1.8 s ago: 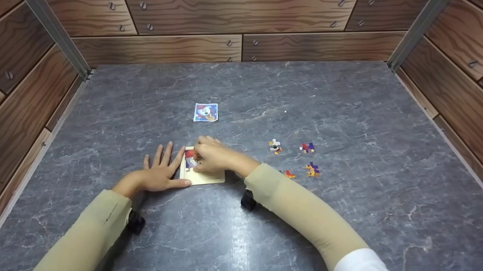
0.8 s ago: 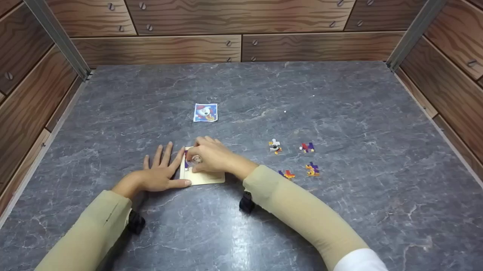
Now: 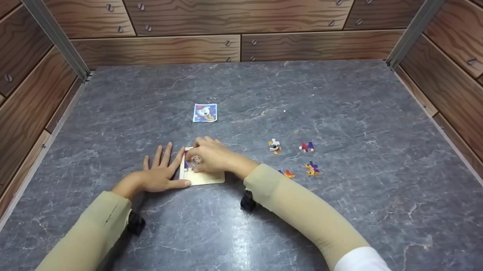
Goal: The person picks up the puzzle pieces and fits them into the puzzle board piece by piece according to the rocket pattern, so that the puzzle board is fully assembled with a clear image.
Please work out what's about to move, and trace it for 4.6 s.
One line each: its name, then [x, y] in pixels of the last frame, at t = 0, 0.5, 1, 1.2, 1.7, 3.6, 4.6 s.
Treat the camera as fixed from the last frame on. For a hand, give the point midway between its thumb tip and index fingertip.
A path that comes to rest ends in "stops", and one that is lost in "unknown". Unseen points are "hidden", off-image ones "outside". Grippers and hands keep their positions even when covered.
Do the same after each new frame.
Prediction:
right hand: [199, 169] [200, 165] [214, 155] [221, 152] [243, 145] [283, 152] [284, 153]

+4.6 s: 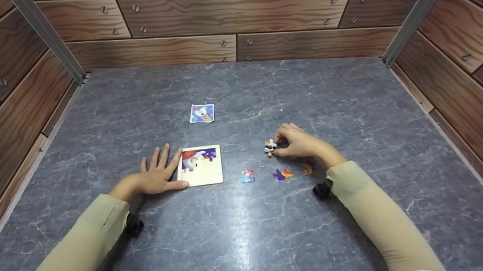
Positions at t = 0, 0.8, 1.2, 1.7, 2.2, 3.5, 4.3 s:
white puzzle piece with black and orange spots: [270, 148] [256, 147] [243, 148] [227, 152] [210, 158] [199, 164] [199, 164]
right hand: [281, 153] [267, 151] [256, 153] [240, 157] [224, 161] [216, 167] [210, 165]

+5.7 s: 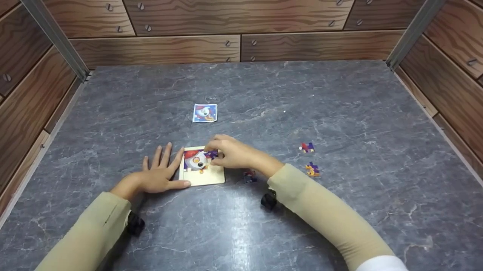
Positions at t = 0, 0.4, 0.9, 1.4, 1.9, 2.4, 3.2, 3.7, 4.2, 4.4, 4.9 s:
red and purple puzzle piece: [307, 147] [307, 147] [307, 147] [307, 147] [307, 147] [307, 147] [307, 147] [308, 148] [308, 147] [305, 146] [291, 146]
right hand: [216, 161] [232, 157] [251, 150] [276, 145] [303, 144] [316, 146] [315, 150] [318, 153] [318, 153] [317, 152] [303, 151]

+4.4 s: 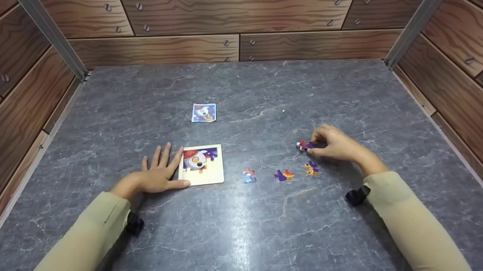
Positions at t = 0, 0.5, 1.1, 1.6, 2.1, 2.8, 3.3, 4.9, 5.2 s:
red and purple puzzle piece: [304, 145] [290, 144] [266, 145] [250, 149] [234, 155] [217, 160] [212, 161] stops
right hand: [316, 151] [302, 150] [279, 151] [263, 154] [247, 159] [231, 164] [227, 167] [220, 164] [228, 162]

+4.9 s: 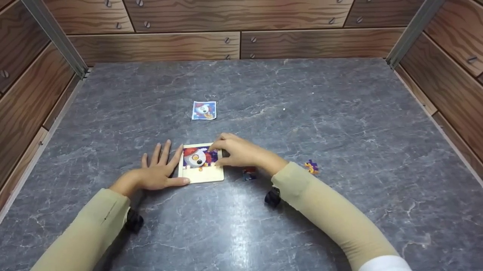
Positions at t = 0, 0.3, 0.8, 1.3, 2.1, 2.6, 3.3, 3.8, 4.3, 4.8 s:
light blue and red puzzle piece: [249, 174] [249, 174] [249, 174] [249, 174] [249, 174] [250, 174] [239, 172] [216, 169] [199, 169] [191, 173]
right hand: [220, 161] [228, 160] [247, 162] [259, 170] [259, 179] [260, 178] [250, 176] [229, 174] [213, 174] [206, 175]

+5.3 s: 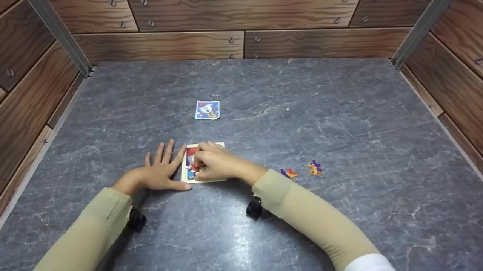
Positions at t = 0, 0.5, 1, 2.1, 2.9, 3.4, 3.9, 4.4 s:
right hand: [207, 176] [203, 174] [203, 174] [225, 167] [257, 163] [285, 165] [294, 173] [296, 178]

